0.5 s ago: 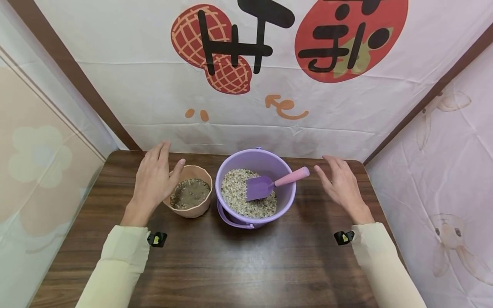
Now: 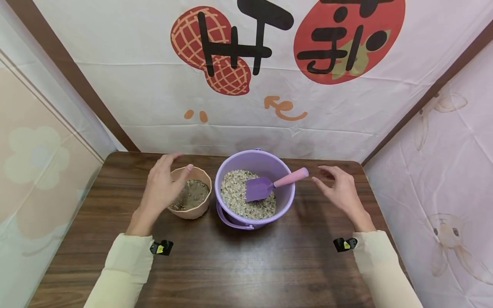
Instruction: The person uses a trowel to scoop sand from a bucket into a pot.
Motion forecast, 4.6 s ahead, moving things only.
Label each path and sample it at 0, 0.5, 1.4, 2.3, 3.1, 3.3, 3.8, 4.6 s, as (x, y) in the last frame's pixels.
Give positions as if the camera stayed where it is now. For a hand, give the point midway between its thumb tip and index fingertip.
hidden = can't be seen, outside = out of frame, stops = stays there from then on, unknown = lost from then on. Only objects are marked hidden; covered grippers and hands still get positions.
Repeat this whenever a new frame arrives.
left hand: (178, 160) (200, 176) (219, 191) stops
right hand: (305, 174) (298, 186) (290, 178) (278, 181) (274, 182) (274, 184) (277, 185) (273, 190)

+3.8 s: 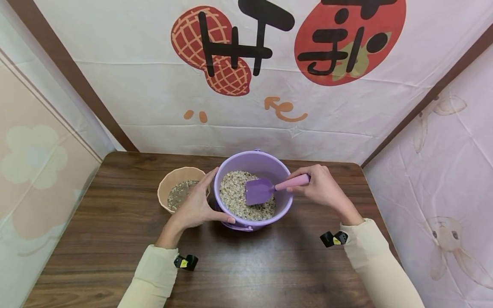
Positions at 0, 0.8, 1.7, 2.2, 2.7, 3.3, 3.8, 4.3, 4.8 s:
purple trowel with pink handle: (275, 188) (272, 193) (268, 195) (266, 194) (266, 192) (262, 188) (259, 189) (259, 188) (264, 185)
right hand: (277, 186) (273, 191) (267, 194) (265, 193) (265, 192) (263, 186) (261, 187) (261, 186) (269, 185)

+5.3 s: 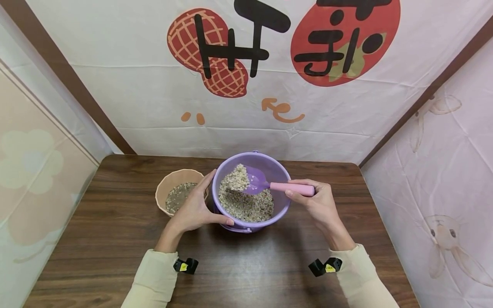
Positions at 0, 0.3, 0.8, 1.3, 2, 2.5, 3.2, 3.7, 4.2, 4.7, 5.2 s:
purple trowel with pink handle: (270, 186) (273, 186) (273, 185) (272, 184) (268, 184) (249, 184) (212, 186) (204, 184) (198, 184) stops
right hand: (276, 187) (279, 187) (281, 187) (279, 186) (275, 187) (256, 185) (217, 186) (205, 183) (197, 182) (190, 180) (190, 181)

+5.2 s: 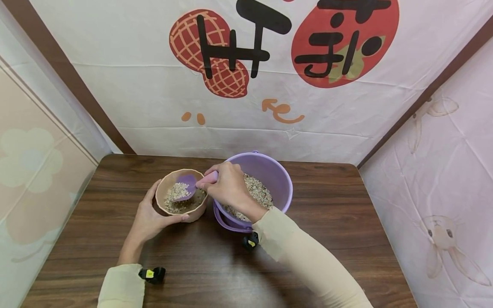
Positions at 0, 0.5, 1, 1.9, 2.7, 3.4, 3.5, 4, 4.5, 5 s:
purple trowel with pink handle: (196, 185) (200, 184) (205, 181) (239, 174) (278, 181) (283, 184) (282, 185) (282, 186) (283, 187) (280, 194)
left hand: (166, 196) (165, 196) (164, 196) (165, 196) (165, 196) (164, 196) (163, 195) (184, 190) (214, 193) (219, 193)
right hand: (191, 181) (194, 181) (202, 179) (243, 176) (282, 181) (288, 187) (287, 187) (287, 189) (286, 189) (282, 193)

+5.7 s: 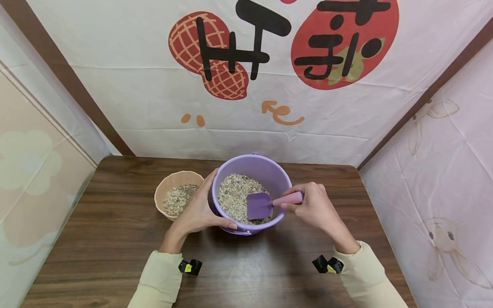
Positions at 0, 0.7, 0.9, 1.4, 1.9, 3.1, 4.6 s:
purple trowel with pink handle: (273, 203) (265, 205) (262, 202) (257, 196) (256, 192) (275, 186) (277, 188)
left hand: (218, 195) (218, 195) (218, 195) (218, 195) (218, 195) (217, 195) (166, 192)
right hand: (271, 201) (266, 201) (261, 199) (258, 195) (258, 191) (280, 188) (284, 192)

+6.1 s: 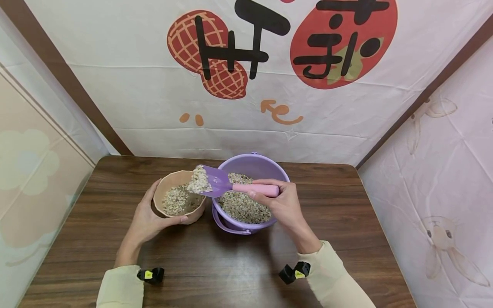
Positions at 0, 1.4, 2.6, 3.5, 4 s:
purple trowel with pink handle: (233, 187) (206, 182) (206, 183) (216, 180) (240, 178)
right hand: (240, 189) (203, 181) (198, 185) (216, 179) (244, 180)

